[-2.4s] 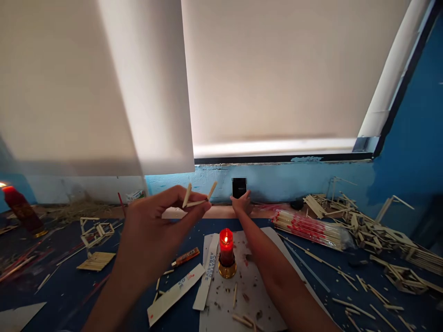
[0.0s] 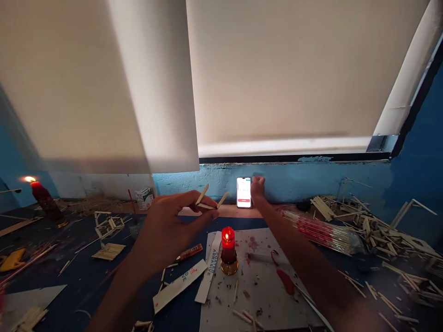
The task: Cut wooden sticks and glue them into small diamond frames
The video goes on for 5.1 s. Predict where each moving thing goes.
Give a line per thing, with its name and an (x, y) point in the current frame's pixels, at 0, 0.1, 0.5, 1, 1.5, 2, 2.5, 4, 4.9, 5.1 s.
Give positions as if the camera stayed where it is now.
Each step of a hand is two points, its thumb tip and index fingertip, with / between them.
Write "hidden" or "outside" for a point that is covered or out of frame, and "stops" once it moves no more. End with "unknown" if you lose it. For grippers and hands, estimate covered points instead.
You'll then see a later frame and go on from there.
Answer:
small U-shaped wooden stick frame: (210, 202) (212, 205) (265, 258) hidden outside outside outside outside outside outside
left hand: (216, 210)/(215, 212) (221, 212)/(219, 215) (290, 284)/(284, 294) unknown

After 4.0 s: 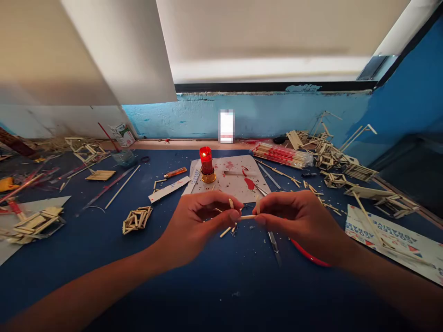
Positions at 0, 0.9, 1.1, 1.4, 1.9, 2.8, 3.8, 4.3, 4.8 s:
small U-shaped wooden stick frame: (246, 215) (244, 224) (229, 202) (226, 200) (237, 221) (235, 220) (236, 220) (238, 221) (239, 222)
short wooden stick: (226, 231) (226, 231) (226, 231) (224, 235) (242, 195) (230, 200) stops
left hand: (242, 212)/(242, 210) (235, 212)/(237, 212) (223, 194)/(225, 195) (220, 192)/(220, 186) (231, 209)/(231, 200) (227, 201)/(226, 203) (228, 201)/(224, 207) (233, 210)/(228, 205) (234, 213)/(229, 204)
right hand: (252, 223)/(254, 222) (246, 221)/(247, 225) (237, 224)/(233, 223) (227, 235)/(228, 241) (245, 199)/(245, 200) (236, 213)/(234, 199) (235, 207)/(236, 200) (236, 204)/(237, 203) (239, 201)/(240, 199)

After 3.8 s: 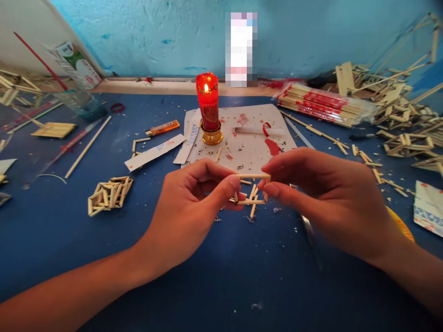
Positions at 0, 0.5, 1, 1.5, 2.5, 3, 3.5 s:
small U-shaped wooden stick frame: (251, 200) (255, 202) (256, 203) (245, 222) stops
short wooden stick: (253, 176) (254, 178) (256, 176) (252, 184) (249, 195) (216, 173) (227, 182)
left hand: (250, 178)/(240, 186) (260, 195)/(248, 184) (258, 198)/(251, 183) (267, 191)/(281, 178) (260, 202)/(261, 202) (231, 183)/(235, 177) (237, 187)/(242, 188)
right hand: (261, 187)/(264, 176) (262, 183)/(265, 182) (269, 178)/(274, 175) (264, 187)/(265, 191) (257, 66)/(266, 59) (214, 53)/(219, 49) (235, 48)/(238, 50)

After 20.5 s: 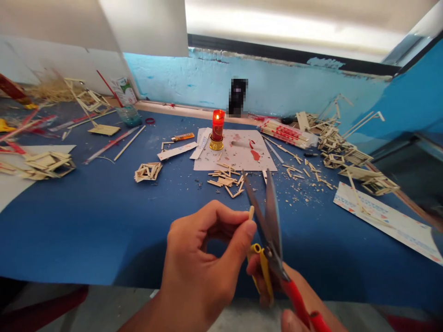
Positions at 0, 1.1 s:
left hand: (250, 221)/(250, 233) (259, 226)/(261, 239)

